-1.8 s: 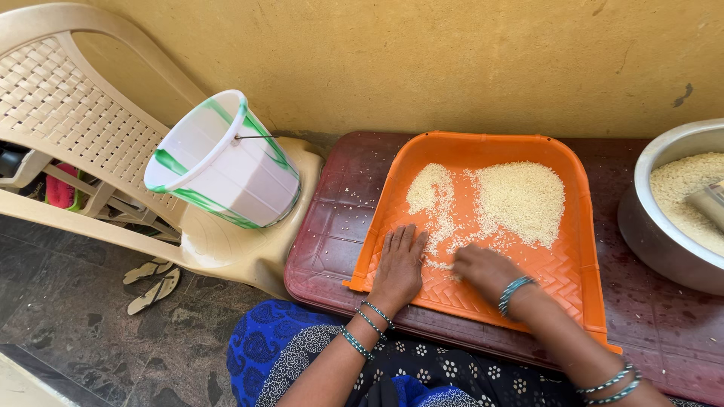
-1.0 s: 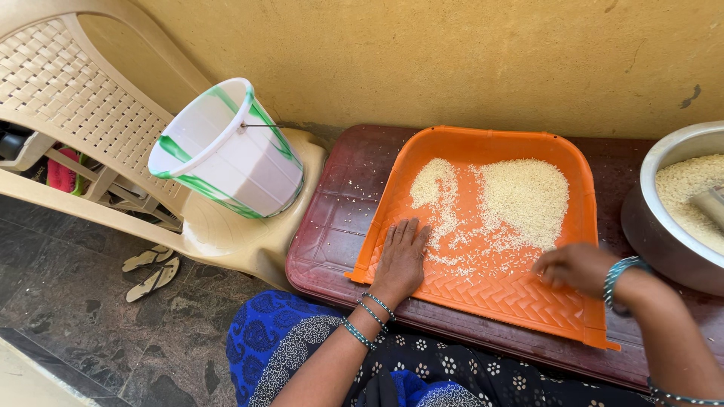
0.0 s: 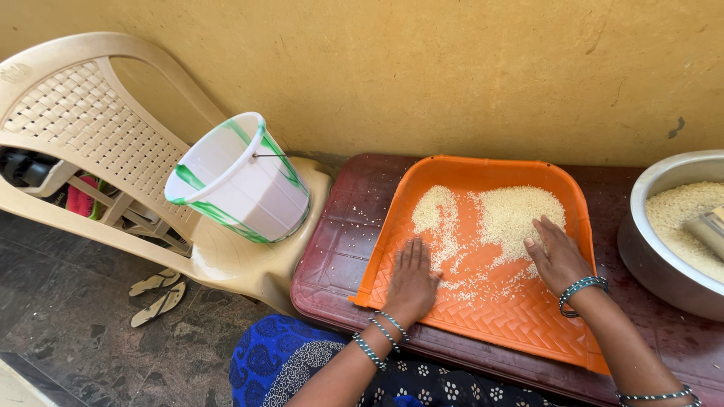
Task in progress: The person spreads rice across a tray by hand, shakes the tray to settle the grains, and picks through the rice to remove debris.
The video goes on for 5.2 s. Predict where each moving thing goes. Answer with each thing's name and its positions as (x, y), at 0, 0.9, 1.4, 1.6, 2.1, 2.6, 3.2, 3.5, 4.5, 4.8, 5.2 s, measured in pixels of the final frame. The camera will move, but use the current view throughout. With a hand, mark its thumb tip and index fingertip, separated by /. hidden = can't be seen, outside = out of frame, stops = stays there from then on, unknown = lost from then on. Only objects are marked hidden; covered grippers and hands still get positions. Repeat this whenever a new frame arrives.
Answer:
left hand: (440, 270)/(424, 242) (436, 239)/(440, 221) (444, 244)/(446, 245) (449, 248)/(450, 251) (408, 225)/(410, 226) (408, 217)/(400, 194) (415, 214)/(426, 208) (432, 248)/(441, 226) (417, 268)/(427, 248) stops
right hand: (526, 242)/(537, 220) (519, 243)/(525, 223) (517, 243)/(522, 225) (518, 242)/(522, 224) (517, 244)/(521, 225) (447, 320)/(441, 296) (525, 242)/(523, 228) (539, 237)/(537, 224) (502, 262)/(498, 252) (492, 271)/(483, 267) (543, 235)/(535, 222)

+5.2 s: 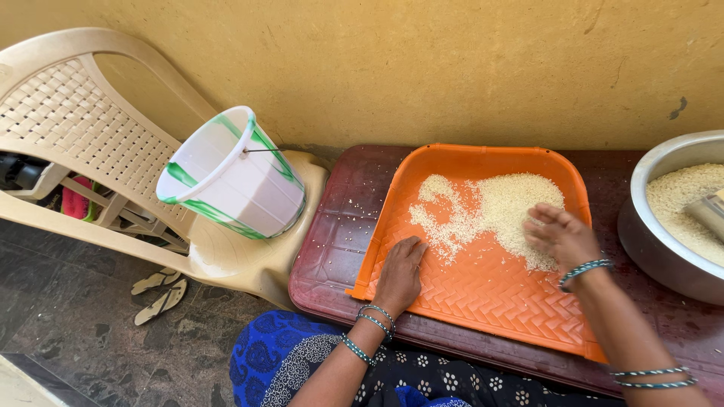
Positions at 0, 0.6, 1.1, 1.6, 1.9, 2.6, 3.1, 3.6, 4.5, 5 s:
batch of white rice grains: (500, 211) (511, 213) (512, 222) (510, 218) (508, 217) (508, 211) (511, 211) (513, 216) (517, 215) (515, 210)
left hand: (416, 262)/(424, 244) (485, 250)/(471, 215) (435, 232)/(419, 208) (427, 257)/(421, 231) (431, 262)/(427, 237) (432, 266)/(428, 240) (427, 251)/(410, 226) (443, 191)/(442, 172) (464, 203)/(463, 180) (442, 208)/(439, 190)
right hand: (539, 225)/(530, 212) (510, 288)/(505, 291) (511, 309)/(513, 311) (492, 325)/(488, 324) (482, 283)/(464, 277) (517, 272)/(507, 270) (442, 299)/(449, 260) (447, 286)/(464, 251) (458, 274)/(467, 244) (495, 245)/(495, 225)

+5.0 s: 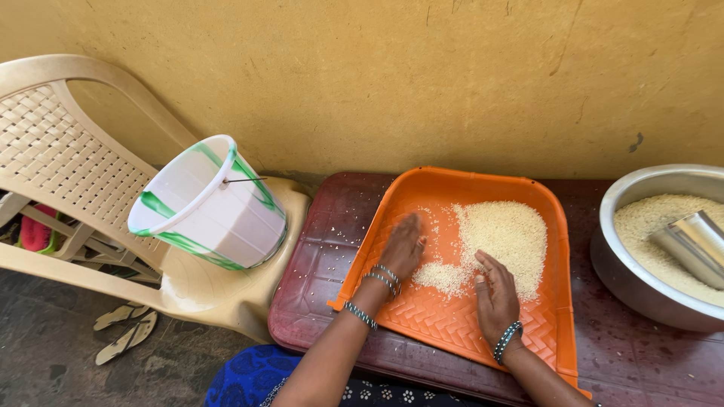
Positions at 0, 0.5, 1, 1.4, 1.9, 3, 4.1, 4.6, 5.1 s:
left hand: (426, 237)/(424, 219) (465, 242)/(471, 223) (398, 285)/(403, 263) (407, 292)/(414, 276) (438, 299)/(442, 303) (346, 227)/(351, 223) (443, 312)/(435, 275) (450, 293)/(440, 259) (419, 300)/(406, 270)
right hand: (478, 276)/(478, 255) (481, 274)/(479, 253) (501, 264)/(498, 248) (463, 281)/(456, 274) (466, 286)/(458, 276) (469, 279)/(463, 271) (478, 272)/(473, 261) stops

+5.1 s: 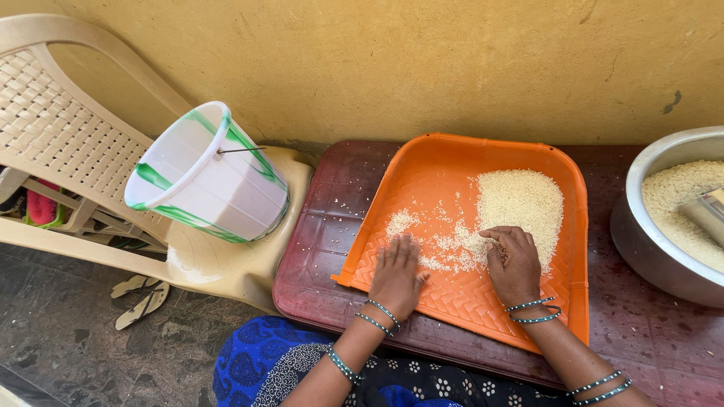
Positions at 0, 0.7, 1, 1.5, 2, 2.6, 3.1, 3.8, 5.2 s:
left hand: (428, 273)/(413, 242) (455, 280)/(443, 242) (438, 272)/(424, 237) (458, 264)/(447, 227) (469, 259)/(462, 227) (461, 220)/(464, 223) (433, 207)/(434, 201) (326, 207)/(325, 199) (433, 248)/(416, 220)
right hand: (489, 245)/(483, 234) (489, 245)/(483, 233) (493, 242)/(490, 227) (499, 239)/(496, 223) (497, 239)/(492, 226) (497, 237)/(490, 224) (497, 237)/(492, 226) (496, 237)/(489, 228) (512, 230)/(509, 216)

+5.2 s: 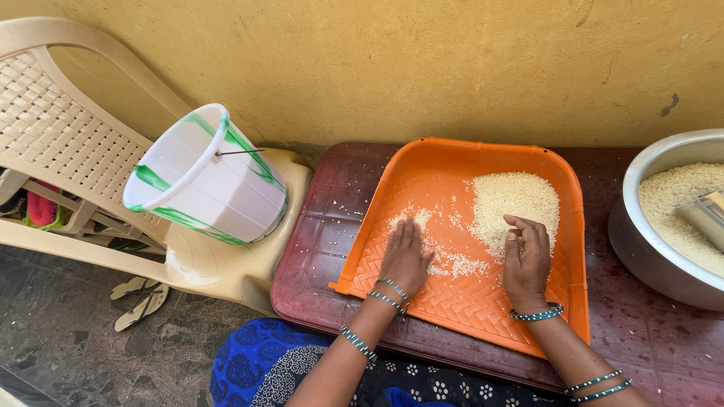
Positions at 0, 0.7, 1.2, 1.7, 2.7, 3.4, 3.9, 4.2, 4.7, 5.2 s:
batch of white rice grains: (507, 209) (501, 215) (501, 215) (500, 215) (502, 212) (501, 219) (505, 220) (477, 222) (486, 225) (477, 219)
left hand: (432, 251)/(415, 223) (449, 282)/(427, 249) (496, 328)/(494, 286) (439, 292)/(420, 259) (416, 267)/(411, 234) (406, 237)/(409, 210) (403, 234)/(402, 210) (391, 230)/(396, 207) (384, 226)/(395, 204) (384, 226)/(394, 204)
right hand: (511, 232)/(507, 219) (511, 232)/(507, 220) (512, 231)/(506, 219) (510, 231)/(506, 220) (513, 230)/(508, 218) (486, 267)/(470, 264) (516, 235)/(533, 208) (533, 194)/(534, 171) (482, 219)/(503, 189) (431, 257)/(435, 246)

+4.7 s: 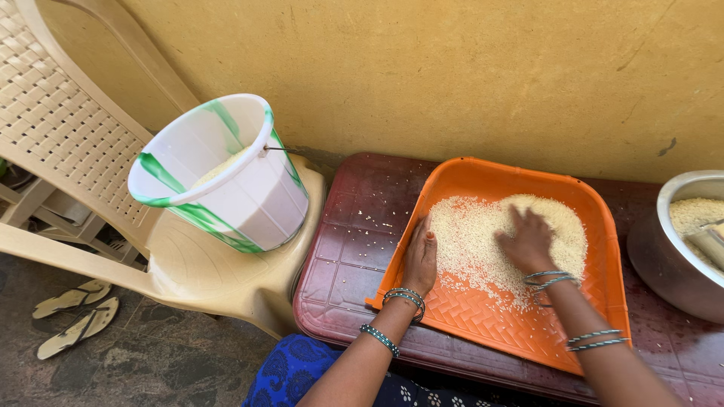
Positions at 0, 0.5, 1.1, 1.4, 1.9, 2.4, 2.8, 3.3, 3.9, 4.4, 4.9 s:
batch of white rice grains: (498, 240) (511, 231) (497, 241) (508, 237) (508, 237) (508, 237) (509, 231) (508, 231) (496, 233) (487, 226) (497, 240)
left hand: (431, 233)/(428, 213) (431, 233)/(427, 213) (430, 232)/(428, 212) (432, 231)/(429, 212) (455, 240)/(461, 232) (493, 287)/(500, 294) (429, 233)/(436, 226) (433, 234)/(440, 229) (444, 238)/(446, 232) (439, 234)/(439, 219) (440, 235)/(441, 221)
right hand: (496, 234)/(514, 207) (466, 268)/(467, 257) (515, 192)/(508, 188) (574, 173)/(567, 166) (584, 281)/(566, 271) (536, 299)/(517, 296) (587, 262)/(567, 255) (573, 256)/(546, 234) (538, 238)/(560, 212) (450, 276)/(450, 263) (529, 229)/(526, 223)

